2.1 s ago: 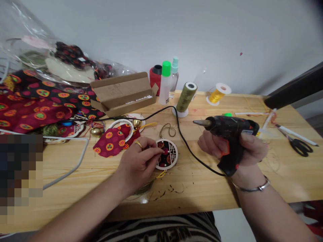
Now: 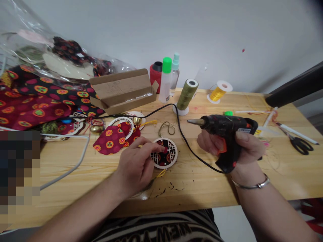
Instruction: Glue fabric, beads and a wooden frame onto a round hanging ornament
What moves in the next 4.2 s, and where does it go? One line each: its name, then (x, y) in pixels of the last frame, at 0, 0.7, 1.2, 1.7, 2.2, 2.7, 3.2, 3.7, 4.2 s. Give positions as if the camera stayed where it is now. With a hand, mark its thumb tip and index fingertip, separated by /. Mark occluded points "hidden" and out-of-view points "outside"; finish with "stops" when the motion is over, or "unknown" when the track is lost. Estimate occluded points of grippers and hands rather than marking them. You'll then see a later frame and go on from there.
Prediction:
black hot glue gun: (228, 133) (229, 128) (251, 104) (225, 110) (200, 111) (201, 108) stops
round wooden-framed ornament with tassel: (164, 153) (163, 153) (161, 153) (161, 154) (161, 154) (161, 154) (158, 155) (158, 162) (155, 167)
left hand: (149, 156)/(164, 150) (151, 149)/(157, 137) (148, 145)/(153, 137) (149, 146)/(153, 139) (148, 144)/(152, 137) (145, 145)/(144, 136) (137, 154)/(139, 147) (138, 160)/(134, 150) (145, 166)/(144, 151)
right hand: (239, 137)/(220, 149) (236, 133)/(217, 144) (247, 103)/(225, 108) (209, 118)/(208, 116) (200, 119)/(201, 109) (187, 151)/(183, 143) (175, 165)/(173, 152) (174, 169)/(173, 154) (172, 172)/(170, 159)

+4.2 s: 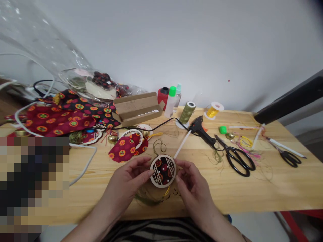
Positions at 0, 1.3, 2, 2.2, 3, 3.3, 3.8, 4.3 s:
round wooden-framed ornament with tassel: (163, 171) (177, 144) (175, 145) (176, 146) (176, 143) (176, 145) (176, 149) (174, 150)
left hand: (156, 169)/(153, 158) (172, 135)/(173, 132) (172, 135)/(171, 137) (172, 136)/(171, 138) (170, 133)/(171, 134) (172, 134)/(174, 135) (172, 136)/(173, 138) (170, 139)/(171, 139)
right hand: (177, 176)/(175, 165) (182, 132)/(179, 134) (179, 132)/(179, 136) (179, 133)/(179, 137) (181, 128)/(177, 134) (177, 132)/(175, 135) (175, 134)/(175, 138) (176, 136)/(174, 141)

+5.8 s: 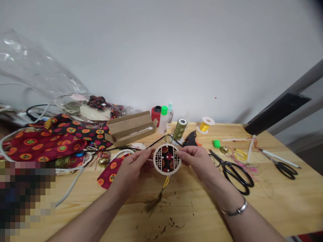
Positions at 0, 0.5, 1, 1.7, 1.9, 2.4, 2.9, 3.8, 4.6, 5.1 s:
round wooden-framed ornament with tassel: (167, 159) (168, 158) (165, 154) (166, 154) (166, 154) (169, 147) (166, 150) (158, 156) (161, 168) (166, 161)
left hand: (153, 151)/(159, 150) (159, 156)/(159, 161) (156, 153)/(156, 160) (160, 155)/(158, 156) (160, 155)/(157, 160) (156, 152)/(155, 149) (160, 165)/(163, 148) (147, 152)/(159, 149) (151, 155)/(161, 155) (154, 152)/(160, 153)
right hand: (175, 152)/(173, 157) (177, 151)/(176, 156) (176, 148)/(176, 159) (172, 157)/(178, 166) (171, 157)/(180, 168) (173, 155)/(182, 165) (172, 163)/(175, 165) (178, 158)/(175, 150) (174, 152)/(167, 156) (175, 151)/(172, 151)

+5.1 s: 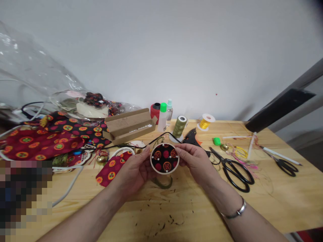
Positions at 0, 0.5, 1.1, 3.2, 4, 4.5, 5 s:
round wooden-framed ornament with tassel: (165, 159) (166, 160) (164, 169) hidden (229, 127) stops
left hand: (153, 149)/(159, 151) (158, 154)/(162, 155) (160, 156)/(162, 155) (150, 148)/(157, 151) (173, 201)/(164, 209) (157, 172)/(153, 178) (131, 169)/(131, 167)
right hand: (174, 148)/(171, 149) (174, 147)/(172, 152) (170, 154)/(170, 158) unknown

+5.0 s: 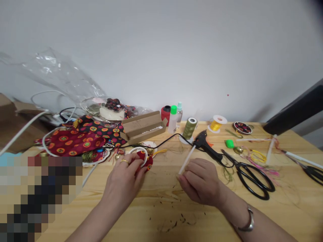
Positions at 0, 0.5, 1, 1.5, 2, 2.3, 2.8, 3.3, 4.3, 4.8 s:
red patterned fabric piece: (148, 162) (148, 160) (132, 160) (169, 199) (176, 225) (176, 214) (179, 214) (172, 190) (172, 195) (173, 204)
pale wooden ring frame: (138, 157) (138, 157) (138, 157) (138, 157) (138, 157) (136, 162) (130, 161) (136, 164) (139, 169) (139, 169)
left hand: (145, 166)/(144, 165) (145, 168)/(145, 170) (128, 156)/(127, 157) (166, 188)/(165, 196) (140, 171)/(138, 168) (140, 171)/(139, 170) (125, 166)/(125, 167) (135, 176)/(135, 171) (170, 181)/(175, 181) (177, 184)/(180, 196)
right hand: (179, 175)/(189, 188) (180, 174)/(190, 185) (180, 172)/(188, 183) (172, 194)/(166, 176) (173, 213)/(169, 212) (173, 202)/(168, 204) (171, 198)/(168, 201) (171, 169)/(177, 178) (172, 174)/(173, 181) (171, 181)/(176, 184)

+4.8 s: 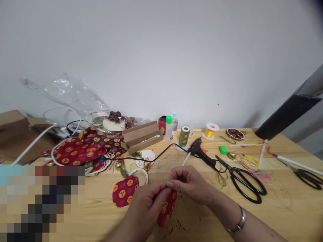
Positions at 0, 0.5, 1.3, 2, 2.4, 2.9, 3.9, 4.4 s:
red patterned fabric piece: (168, 206) (164, 207) (169, 198) (168, 193) (173, 187) (166, 195) (167, 193) (171, 217)
left hand: (171, 188)/(174, 199) (173, 190)/(176, 204) (179, 184)/(181, 195) (172, 178)/(173, 186) (173, 179)/(177, 181) (169, 175)/(170, 185) (173, 177)/(174, 183) (177, 191)/(177, 211)
right hand: (165, 184)/(171, 188) (168, 185)/(174, 191) (170, 178)/(178, 184) (170, 176)/(170, 180) (168, 179)/(173, 180) (169, 176)/(172, 180) (170, 174)/(172, 181) (176, 186)/(179, 198)

